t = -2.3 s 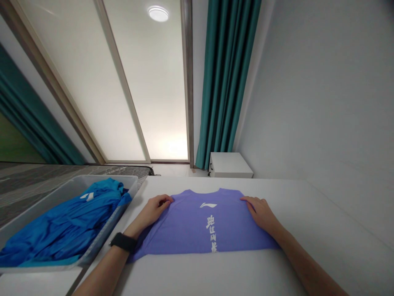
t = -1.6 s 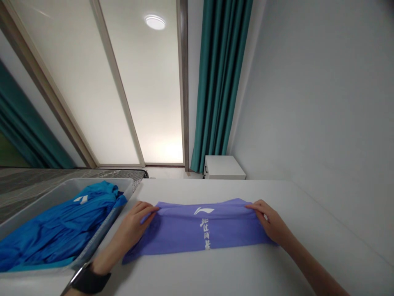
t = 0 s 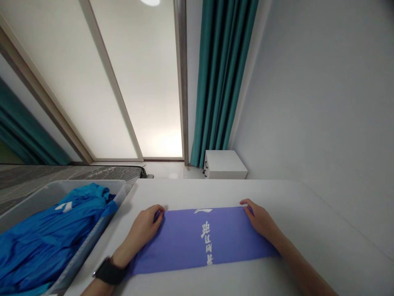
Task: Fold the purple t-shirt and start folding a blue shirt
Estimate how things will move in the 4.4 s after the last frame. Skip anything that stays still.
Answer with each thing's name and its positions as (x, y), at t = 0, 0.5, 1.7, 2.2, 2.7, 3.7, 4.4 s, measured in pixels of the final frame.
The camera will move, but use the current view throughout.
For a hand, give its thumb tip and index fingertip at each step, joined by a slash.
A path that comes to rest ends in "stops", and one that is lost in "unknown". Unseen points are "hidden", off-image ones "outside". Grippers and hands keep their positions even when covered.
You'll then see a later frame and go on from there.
left hand: (161, 214)/(165, 214) (160, 213)/(163, 213) (178, 209)/(176, 214) (160, 210)/(161, 214) (160, 217)/(164, 214) (160, 214)/(157, 222) (156, 211)/(155, 211)
right hand: (246, 207)/(239, 205) (243, 205)/(239, 198) (230, 202)/(227, 204) (232, 200)/(230, 204) (241, 206)/(238, 207) (247, 204)/(240, 203) (249, 203)/(241, 201)

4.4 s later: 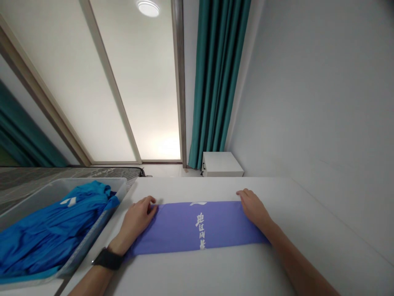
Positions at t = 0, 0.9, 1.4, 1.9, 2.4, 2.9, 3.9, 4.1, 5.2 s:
left hand: (156, 205)/(155, 205) (202, 222)/(204, 206) (203, 223)/(204, 206) (173, 230)/(174, 209) (156, 221)/(156, 206) (153, 202)/(156, 203) (153, 202)/(152, 206) (172, 207)/(173, 197) (203, 225)/(206, 207)
right hand: (242, 197)/(235, 196) (214, 216)/(211, 201) (223, 214)/(220, 200) (222, 215)/(220, 201) (222, 215)/(220, 201) (221, 215)/(220, 201) (222, 214)/(221, 201) (215, 214)/(216, 198) (207, 224)/(207, 206)

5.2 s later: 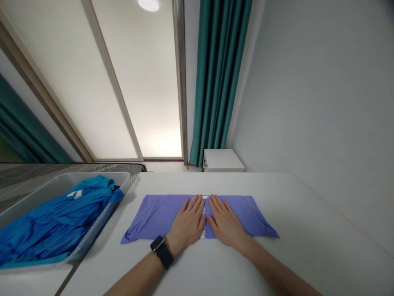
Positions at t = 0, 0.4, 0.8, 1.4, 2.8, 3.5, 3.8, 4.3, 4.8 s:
left hand: (205, 218)/(207, 201) (207, 218)/(207, 200) (179, 219)/(179, 201) (196, 218)/(195, 199) (195, 219)/(196, 201) (194, 220)/(194, 202) (191, 218)/(193, 201) (229, 229)/(233, 211) (251, 206)/(256, 210)
right hand: (208, 217)/(208, 200) (214, 216)/(215, 199) (213, 216)/(214, 200) (213, 217)/(215, 200) (224, 213)/(223, 197) (223, 211)/(220, 198) (201, 226)/(197, 209) (260, 217)/(250, 210) (265, 215)/(258, 218)

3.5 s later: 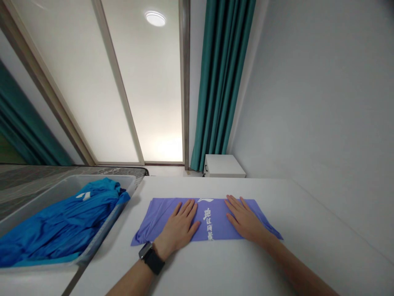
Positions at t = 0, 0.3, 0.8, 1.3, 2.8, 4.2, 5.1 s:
left hand: (199, 222)/(198, 205) (196, 221)/(197, 204) (233, 231)/(237, 215) (254, 209)/(259, 213) (261, 216)/(261, 219) (252, 228)/(246, 209) (239, 217)/(238, 204)
right hand: (226, 214)/(223, 201) (206, 228)/(202, 212) (262, 220)/(253, 214) (267, 219)/(260, 222) (268, 225)/(266, 226) (252, 214)/(244, 202) (242, 214)/(237, 200)

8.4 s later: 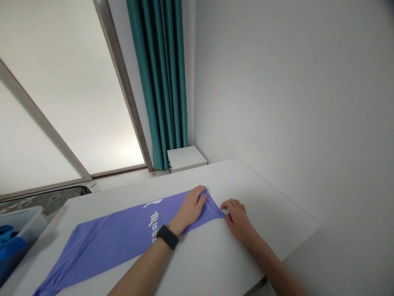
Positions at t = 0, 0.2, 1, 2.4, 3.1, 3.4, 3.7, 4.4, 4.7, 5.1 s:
purple t-shirt: (151, 224) (152, 224) (152, 224) (155, 225) (160, 222) (162, 220) (163, 219) (163, 220) (160, 221) (158, 223)
left hand: (203, 195)/(206, 189) (193, 192)/(194, 183) (191, 200)/(192, 189) (136, 236)/(140, 215) (148, 256)/(156, 235) (142, 258)/(153, 231) (158, 259)/(159, 233) (149, 261)/(153, 231) (143, 256)/(149, 229) (135, 285)/(135, 234)
right hand: (231, 216)/(222, 211) (229, 210)/(219, 203) (197, 204)/(195, 191) (179, 220)/(184, 203) (161, 200)/(169, 187) (159, 201)/(166, 187) (152, 203)/(156, 189) (151, 207)/(157, 192) (147, 207)/(151, 193) (140, 244)/(140, 221)

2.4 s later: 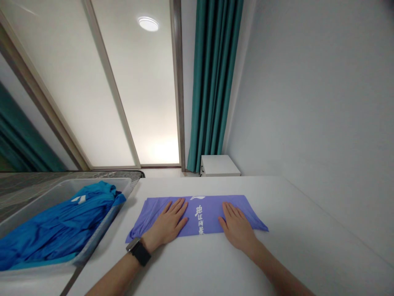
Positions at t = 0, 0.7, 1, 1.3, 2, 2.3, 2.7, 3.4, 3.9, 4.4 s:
purple t-shirt: (199, 215) (205, 214) (205, 213) (205, 213) (206, 213) (204, 213) (204, 214) (205, 219) stops
left hand: (187, 218)/(189, 204) (199, 236)/(203, 223) (193, 236)/(200, 219) (204, 243)/(203, 222) (197, 241)/(200, 219) (195, 235)/(198, 216) (188, 255)/(188, 216) (195, 271)/(203, 252) (191, 263)/(195, 270) (187, 267)/(190, 271)
right hand: (220, 218)/(223, 205) (204, 196)/(210, 187) (201, 196)/(207, 187) (197, 196)/(199, 186) (196, 200)/(200, 189) (193, 198)/(195, 188) (191, 225)/(189, 208) (222, 283)/(212, 262) (234, 285)/(228, 281) (233, 289)/outside

